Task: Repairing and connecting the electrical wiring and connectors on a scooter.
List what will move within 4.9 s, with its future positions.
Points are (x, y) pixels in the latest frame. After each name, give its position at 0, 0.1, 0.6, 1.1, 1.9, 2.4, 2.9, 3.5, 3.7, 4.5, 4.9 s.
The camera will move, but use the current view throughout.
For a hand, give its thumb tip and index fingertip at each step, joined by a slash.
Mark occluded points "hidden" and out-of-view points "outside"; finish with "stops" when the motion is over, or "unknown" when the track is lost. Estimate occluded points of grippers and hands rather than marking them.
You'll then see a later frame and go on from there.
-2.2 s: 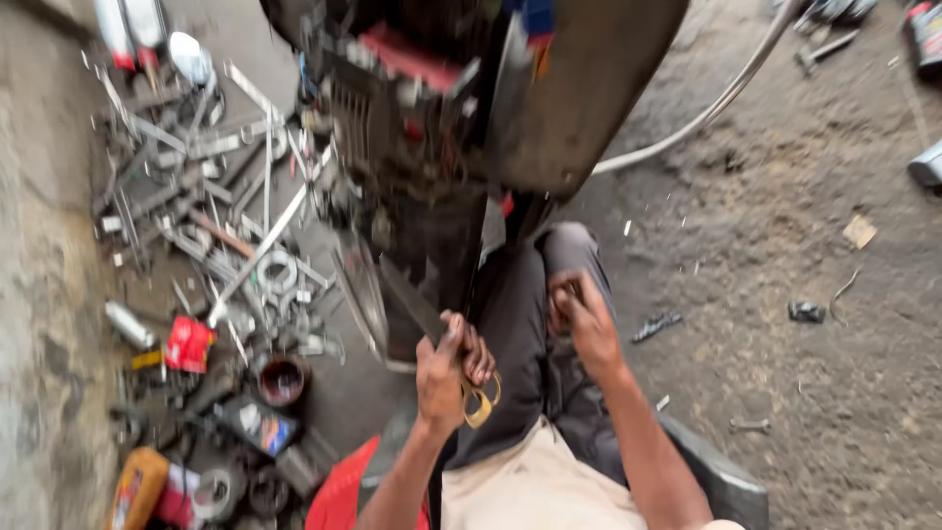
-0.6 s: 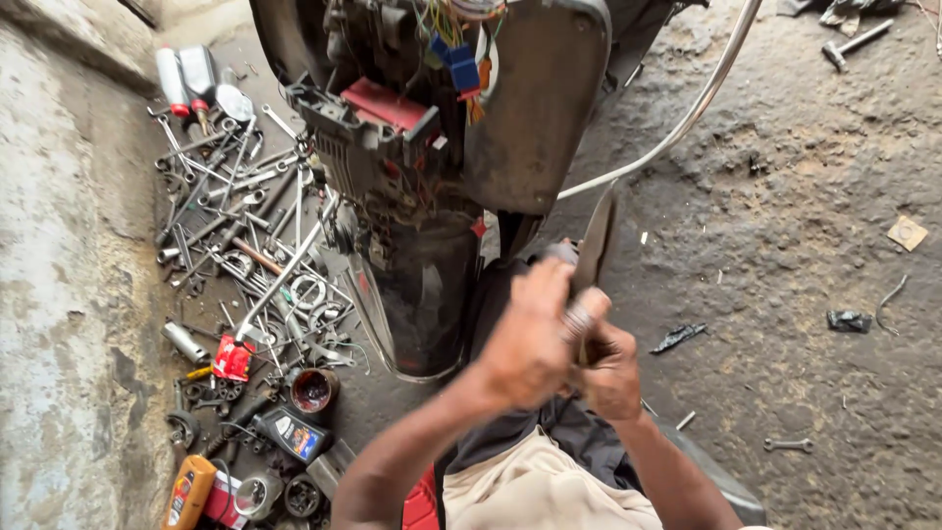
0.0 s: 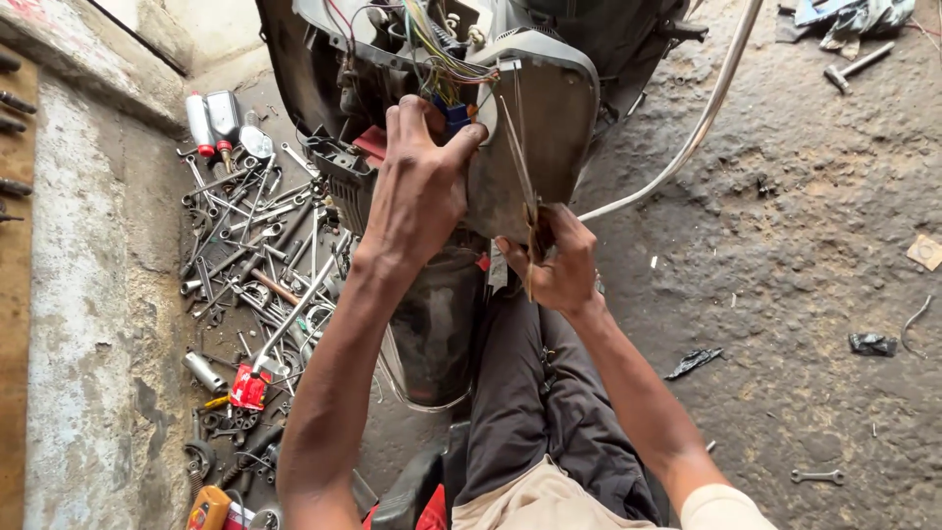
large scissors with brass handles: (528, 209) (517, 204) (502, 214) (478, 195) (462, 179) (455, 179) (445, 180) (447, 179) (450, 180) (461, 180) (482, 184)
multicolored wire bundle with blue connector: (455, 112) (451, 118) (441, 116) (452, 112) (444, 104) (441, 97) (438, 119) hidden hidden (431, 135) (430, 132)
left hand: (452, 153)/(479, 125) (449, 155)/(472, 131) (421, 166)/(451, 144) (462, 156)/(475, 131) (453, 147)/(466, 120) (446, 140)/(458, 120) (439, 146)/(453, 116) (437, 146)/(453, 120) (425, 145)/(451, 113) (418, 142)/(438, 132) (437, 150)/(455, 136)
right hand: (500, 238)/(528, 212) (491, 236)/(524, 216) (489, 239)/(525, 222) (479, 214)/(514, 190) (486, 199)/(526, 154) (482, 201)/(527, 152) (480, 200)/(523, 148) (489, 194)/(533, 145) (495, 191)/(535, 146) (505, 187)/(537, 151) (516, 215)/(548, 188)

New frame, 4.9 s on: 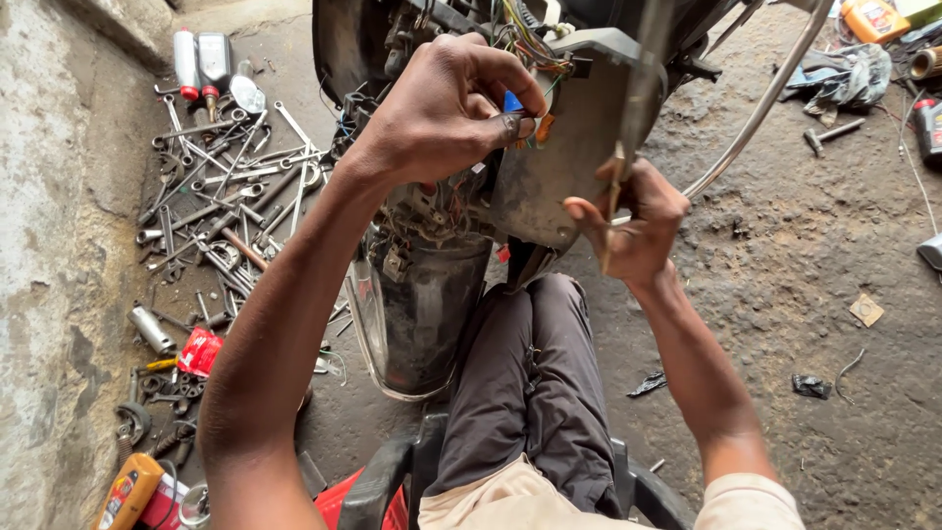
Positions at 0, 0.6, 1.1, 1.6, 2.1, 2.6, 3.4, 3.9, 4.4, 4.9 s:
large scissors with brass handles: (624, 152) (599, 333) (584, 325) (587, 338) (587, 338) (587, 338) (605, 398) (595, 420) (593, 410) (589, 400)
small black bulb holder with wire leads: hidden hidden (541, 363) (541, 364) (564, 361) (538, 338) (522, 346) hidden hidden hidden
right hand: (567, 201)/(599, 179) (583, 358)/(604, 351) (594, 378)/(592, 326) (540, 347)/(538, 338) (582, 361)/(581, 349) (611, 344)/(614, 334) (585, 430)/(589, 403) (556, 428)/(602, 387) (563, 413)/(596, 386) (566, 406)/(595, 380)

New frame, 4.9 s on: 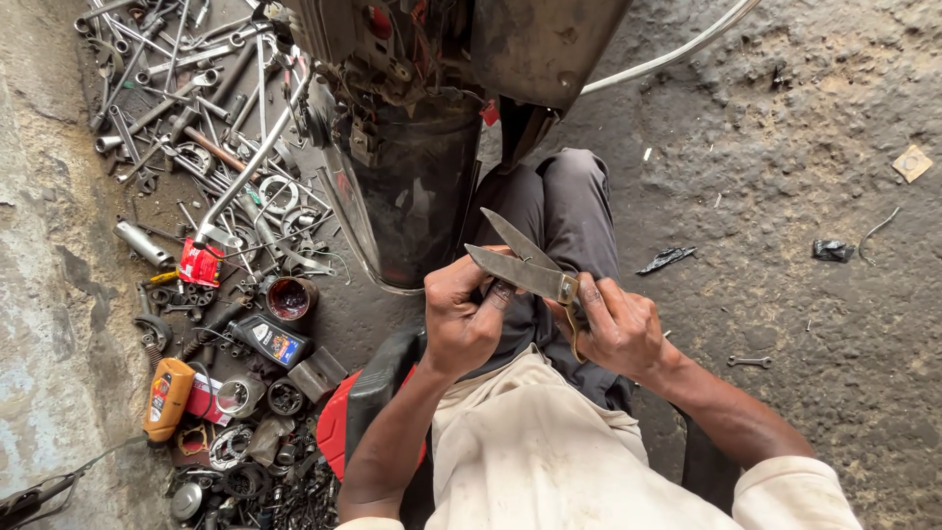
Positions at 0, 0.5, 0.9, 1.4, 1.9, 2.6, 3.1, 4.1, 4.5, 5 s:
large scissors with brass handles: (565, 287) (565, 280) (570, 283) (579, 298) (581, 307) (572, 301) (568, 299) (589, 261) (594, 284) (594, 284)
small black bulb holder with wire leads: hidden hidden hidden hidden hidden hidden (486, 328) (504, 287) (510, 276) (459, 144)
left hand: (512, 278)/(523, 258) (508, 274)/(522, 265) (509, 279)/(524, 270) (523, 295)/(540, 287) (504, 311)/(538, 318) (498, 292)/(523, 302) (504, 289)/(526, 296) (517, 290)/(521, 303) (525, 286)/(532, 289) (504, 139)/(506, 136)
right hand: (553, 303)/(583, 274) (554, 300)/(582, 268) (569, 296)/(588, 268) (556, 324)/(593, 273) (573, 315)/(599, 275) (569, 315)/(594, 272) (569, 308)/(592, 268) (598, 302)/(610, 274) (541, 289)/(536, 265) (602, 41)/(602, 41)

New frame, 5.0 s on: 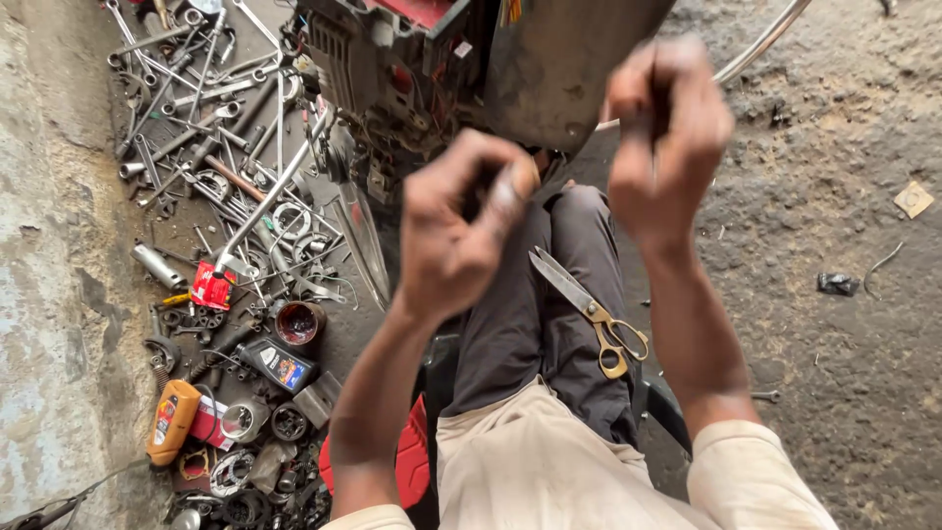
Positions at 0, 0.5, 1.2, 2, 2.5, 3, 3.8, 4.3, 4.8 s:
small black bulb holder with wire leads: (483, 188) outside hidden hidden hidden hidden (551, 7) outside outside
left hand: (526, 185)/(528, 182) outside (496, 0)/outside (515, 13)/outside outside (509, 19)/outside (525, 13)/outside (517, 22)/outside (517, 21)/outside
right hand: (618, 93)/(618, 95) (547, 15)/(559, 2) (555, 9)/(564, 2) (553, 27)/(567, 7) (555, 11)/outside (560, 2)/outside outside (569, 10)/outside (542, 23)/outside

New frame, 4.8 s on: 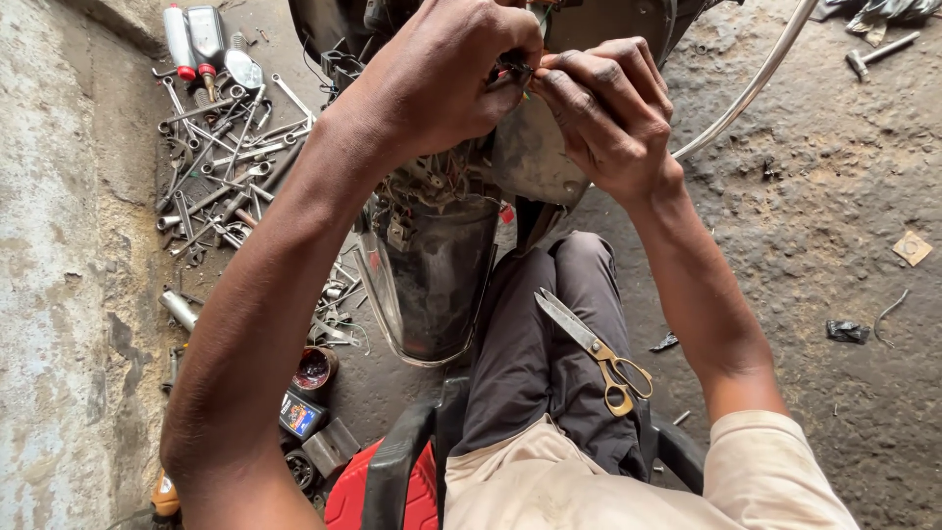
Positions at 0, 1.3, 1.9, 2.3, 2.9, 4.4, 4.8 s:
small black bulb holder with wire leads: (509, 68) (509, 37) (505, 32) (509, 38) (507, 54) (511, 38) (517, 35)
multicolored wire bundle with blue connector: hidden (525, 68) (514, 71) (509, 80) (514, 79) (519, 76) (516, 69)
left hand: (513, 86)/(526, 60) (517, 65)/(526, 39) (503, 54)/(517, 31) (501, 61)/(515, 48) (505, 71)/(507, 45) (507, 57)/(515, 41) (496, 61)/(506, 29)
right hand: (534, 89)/(542, 71) (529, 76)/(539, 55) (537, 65)/(530, 53) (542, 60)/(533, 50) (537, 82)/(536, 64) (534, 70)/(539, 52) (551, 48)/(539, 62)

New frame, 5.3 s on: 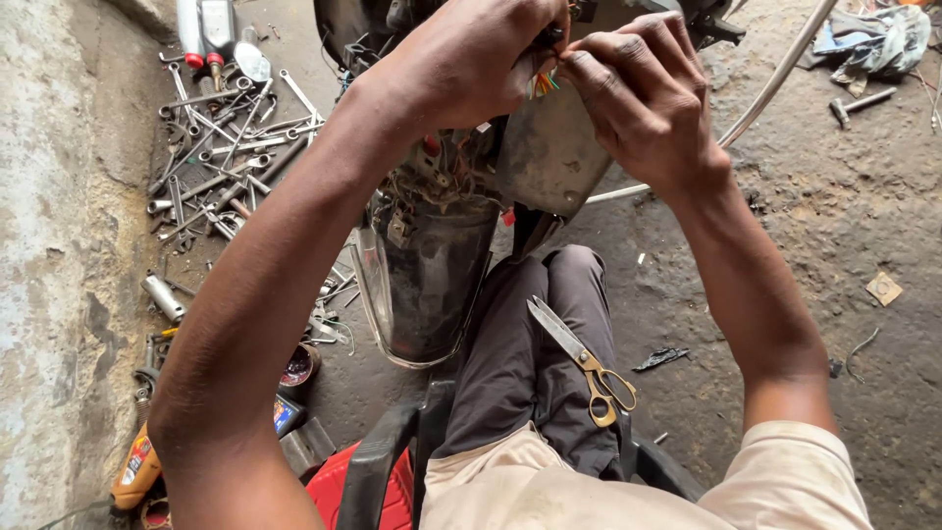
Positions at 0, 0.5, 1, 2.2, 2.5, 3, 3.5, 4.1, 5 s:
small black bulb holder with wire leads: (548, 38) (550, 39) (556, 38) (552, 50) (548, 43) (554, 47) (552, 49) (562, 39) (617, 0)
multicolored wire bundle with blue connector: (543, 77) (545, 72) (555, 76) (548, 75) (547, 77) (552, 71) (551, 75) (550, 48) hidden
left hand: (536, 50)/(552, 37) (521, 54)/(541, 33) (544, 58)/(562, 29) (536, 67)/(544, 44) (542, 62)/(553, 36) (537, 65)/(547, 39) (537, 62)/(550, 35) (532, 26)/(543, 7) unknown
right hand: (572, 72)/(575, 54) (577, 60)/(577, 52) (573, 66)/(582, 60) (588, 65)/(572, 76) (570, 73)/(583, 60) (579, 68)/(577, 61) (571, 68)/(573, 58) (593, 59)/(587, 60) (607, 32)/(606, 4)

